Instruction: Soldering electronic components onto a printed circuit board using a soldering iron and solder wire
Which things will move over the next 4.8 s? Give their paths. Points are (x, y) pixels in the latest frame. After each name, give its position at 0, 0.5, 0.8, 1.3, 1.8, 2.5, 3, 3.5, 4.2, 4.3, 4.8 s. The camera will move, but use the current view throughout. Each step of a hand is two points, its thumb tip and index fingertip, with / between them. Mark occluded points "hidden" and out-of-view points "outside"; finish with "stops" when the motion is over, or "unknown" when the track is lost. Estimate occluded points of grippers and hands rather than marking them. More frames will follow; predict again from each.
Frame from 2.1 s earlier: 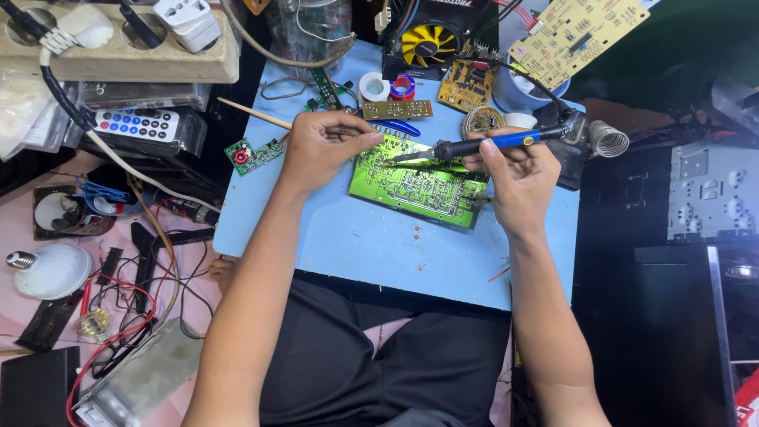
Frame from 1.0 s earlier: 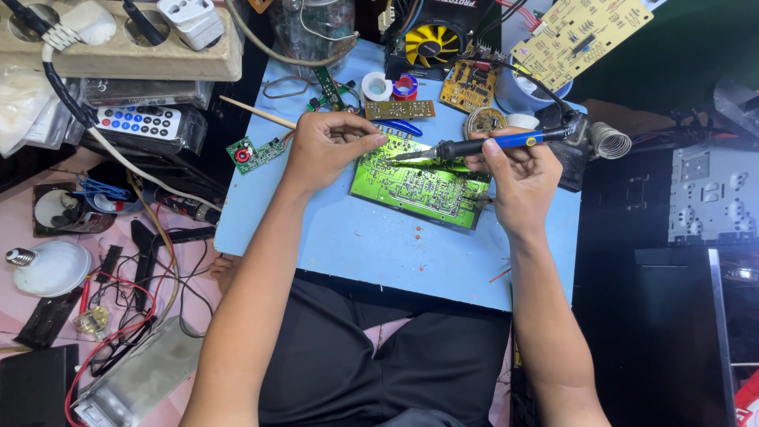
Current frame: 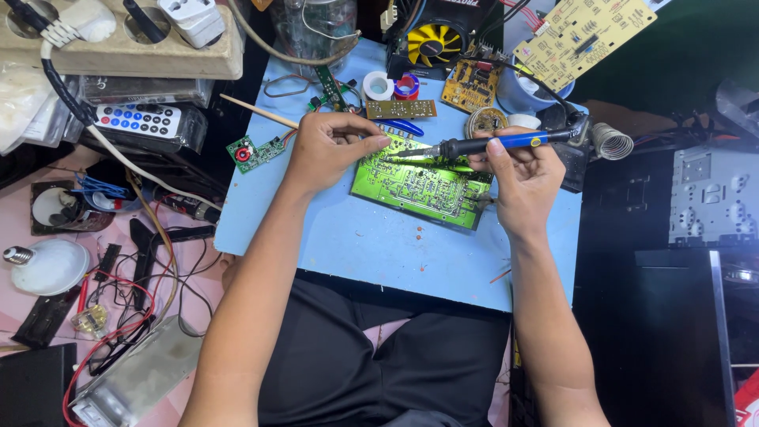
blue and black soldering iron: (492, 144) (506, 139) (520, 135) (505, 141) (486, 148) (482, 149) (483, 149) (484, 150) (484, 149) (484, 149) (497, 142)
short piece of solder wire: (391, 146) (379, 120) (379, 120) (379, 121) (379, 121) (379, 121) (379, 121) (379, 121) (380, 121) (379, 121) (389, 138)
left hand: (385, 141)/(380, 132) (373, 118)/(366, 110) (375, 118)/(367, 112) (374, 117)/(369, 111) (373, 117)/(367, 110) (373, 116)/(368, 110) (374, 117)/(367, 110) (374, 117)/(367, 110) (374, 117)/(368, 111) (373, 117)/(367, 111) (381, 135)/(381, 125)
right hand: (492, 142)/(498, 134) (512, 131)/(514, 128) (530, 125)/(531, 125) (515, 130)/(513, 131) (484, 144)/(490, 142) (479, 148)/(486, 144) (481, 146)/(488, 139) (482, 146)/(487, 141) (483, 146)/(487, 141) (483, 146)/(488, 140) (506, 137)/(508, 132)

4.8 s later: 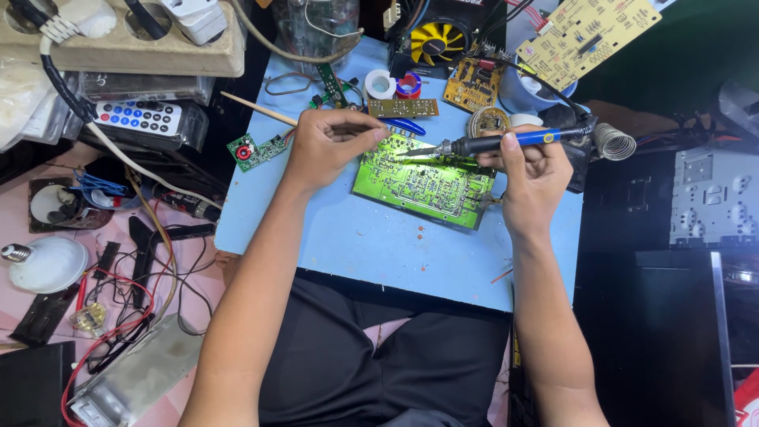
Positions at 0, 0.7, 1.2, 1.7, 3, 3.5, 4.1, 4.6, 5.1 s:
blue and black soldering iron: (500, 142) (507, 139) (505, 138) (500, 140) (494, 141) (493, 142) (479, 147) stops
short piece of solder wire: (391, 138) (384, 126) (389, 134) (386, 126) (392, 143) (389, 139) (381, 123) stops
left hand: (384, 134)/(384, 124) (375, 116)/(374, 108) (381, 130)/(377, 119) (378, 125)/(377, 116) (387, 136)/(385, 129) (384, 133)/(381, 125) (372, 119)/(369, 113) stops
right hand: (509, 136)/(511, 132) (516, 132)/(523, 127) (513, 133)/(545, 123) (516, 135)/(538, 127) (510, 136)/(533, 129) (507, 136)/(531, 128) (487, 143)/(514, 133) stops

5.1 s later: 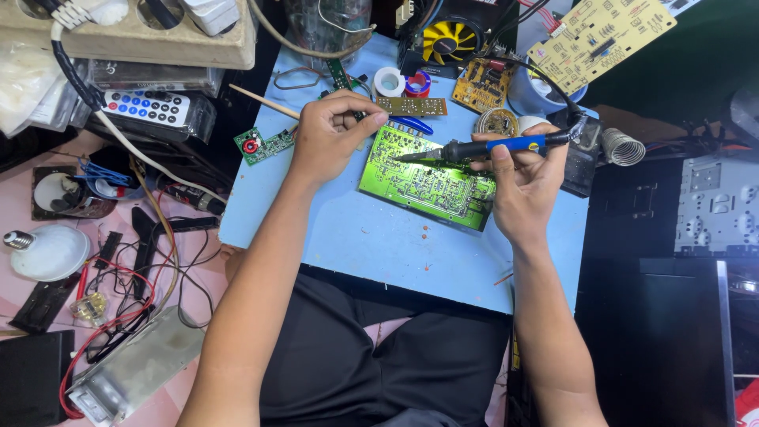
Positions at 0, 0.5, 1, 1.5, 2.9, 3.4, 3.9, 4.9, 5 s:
blue and black soldering iron: (491, 147) (492, 147) (493, 147) (493, 147) (507, 145) (502, 145) (491, 148) stops
short piece of solder wire: (391, 121) (391, 121) (392, 121) (393, 122) (394, 140) (385, 143) stops
left hand: (382, 117)/(381, 110) (383, 118)/(381, 111) (383, 117)/(381, 111) (384, 118)/(382, 112) (385, 131)/(384, 130) (375, 130)/(376, 135) (379, 137)/(375, 140) stops
right hand: (500, 147)/(528, 134) (502, 146)/(527, 135) (503, 145)/(528, 134) (503, 144)/(529, 133) (523, 138)/(547, 130) (514, 141)/(537, 134) (500, 146)/(526, 137) stops

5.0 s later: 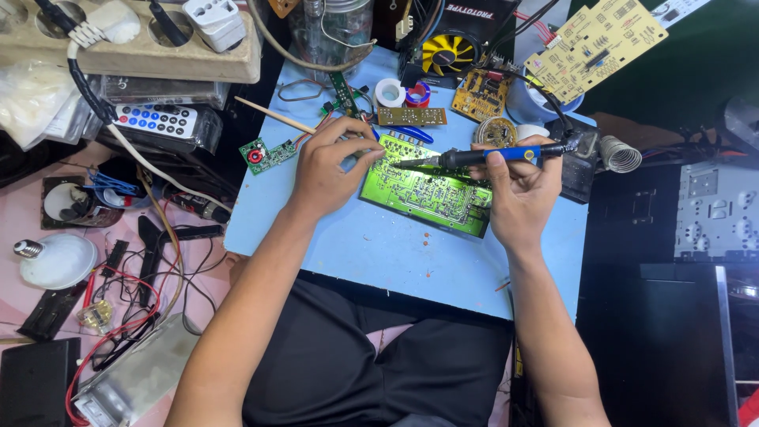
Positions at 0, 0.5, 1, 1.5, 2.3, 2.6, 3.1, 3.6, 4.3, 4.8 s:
left hand: (380, 147)/(379, 151) (384, 148)/(381, 152) (385, 149)/(384, 151) (385, 149)/(385, 152) (386, 151)/(385, 155) (383, 147)/(384, 152) (359, 125)/(357, 133) (330, 137)/(332, 136) stops

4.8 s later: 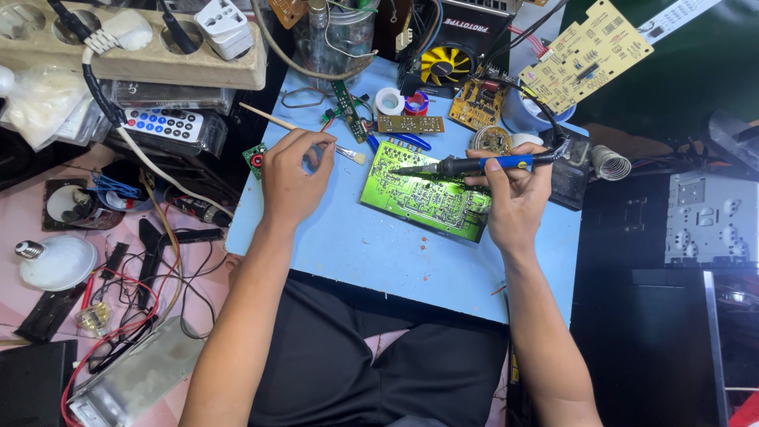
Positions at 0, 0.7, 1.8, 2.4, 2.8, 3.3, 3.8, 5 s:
blue and black soldering iron: (484, 165) (486, 165) (486, 166) (486, 166) (487, 168) (494, 168) (512, 158) (535, 160)
left hand: (329, 147)/(333, 144) (329, 149)/(333, 145) (329, 148)/(333, 146) (330, 150)/(334, 146) (331, 152)/(334, 148) (331, 153)/(336, 149) (334, 149)/(340, 146) (384, 99)/(393, 98)
right hand: (491, 160)/(514, 151) (493, 161)/(515, 154) (496, 162)/(517, 155) (496, 163)/(518, 156) (493, 166)/(515, 157) (501, 164)/(523, 157) (521, 150)/(540, 147) (550, 150)/(564, 148)

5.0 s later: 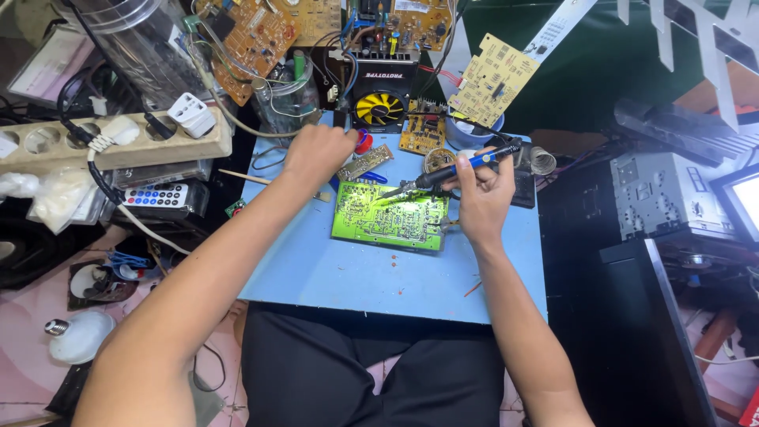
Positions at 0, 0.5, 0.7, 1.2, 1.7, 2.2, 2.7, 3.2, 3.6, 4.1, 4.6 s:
blue and black soldering iron: (455, 170) (477, 138) (507, 109) (577, 120) (499, 144) (490, 145) (492, 146) (490, 144) (492, 144) (489, 141) (516, 133)
white solder wire spool: hidden (314, 155) (301, 159) (287, 161) (290, 162) (292, 160) (293, 161) (291, 160) (290, 161) (288, 159) (284, 161)
left hand: (334, 144)/(343, 142) (308, 161)/(305, 167) (294, 164)/(290, 168) (280, 165)/(273, 172) (288, 166)/(278, 174) (291, 166)/(282, 173) (291, 167)/(282, 173) (290, 165)/(280, 173) (291, 167)/(281, 173) (290, 165)/(280, 172) (285, 166)/(274, 173)
right hand: (463, 159)/(477, 155) (480, 122)/(485, 107) (508, 99)/(511, 87) (565, 125)/(569, 119) (491, 137)/(509, 137) (485, 141)/(499, 139) (487, 142)/(500, 140) (485, 140)/(500, 140) (487, 140)/(501, 139) (488, 139)/(502, 136) (517, 120)/(532, 119)

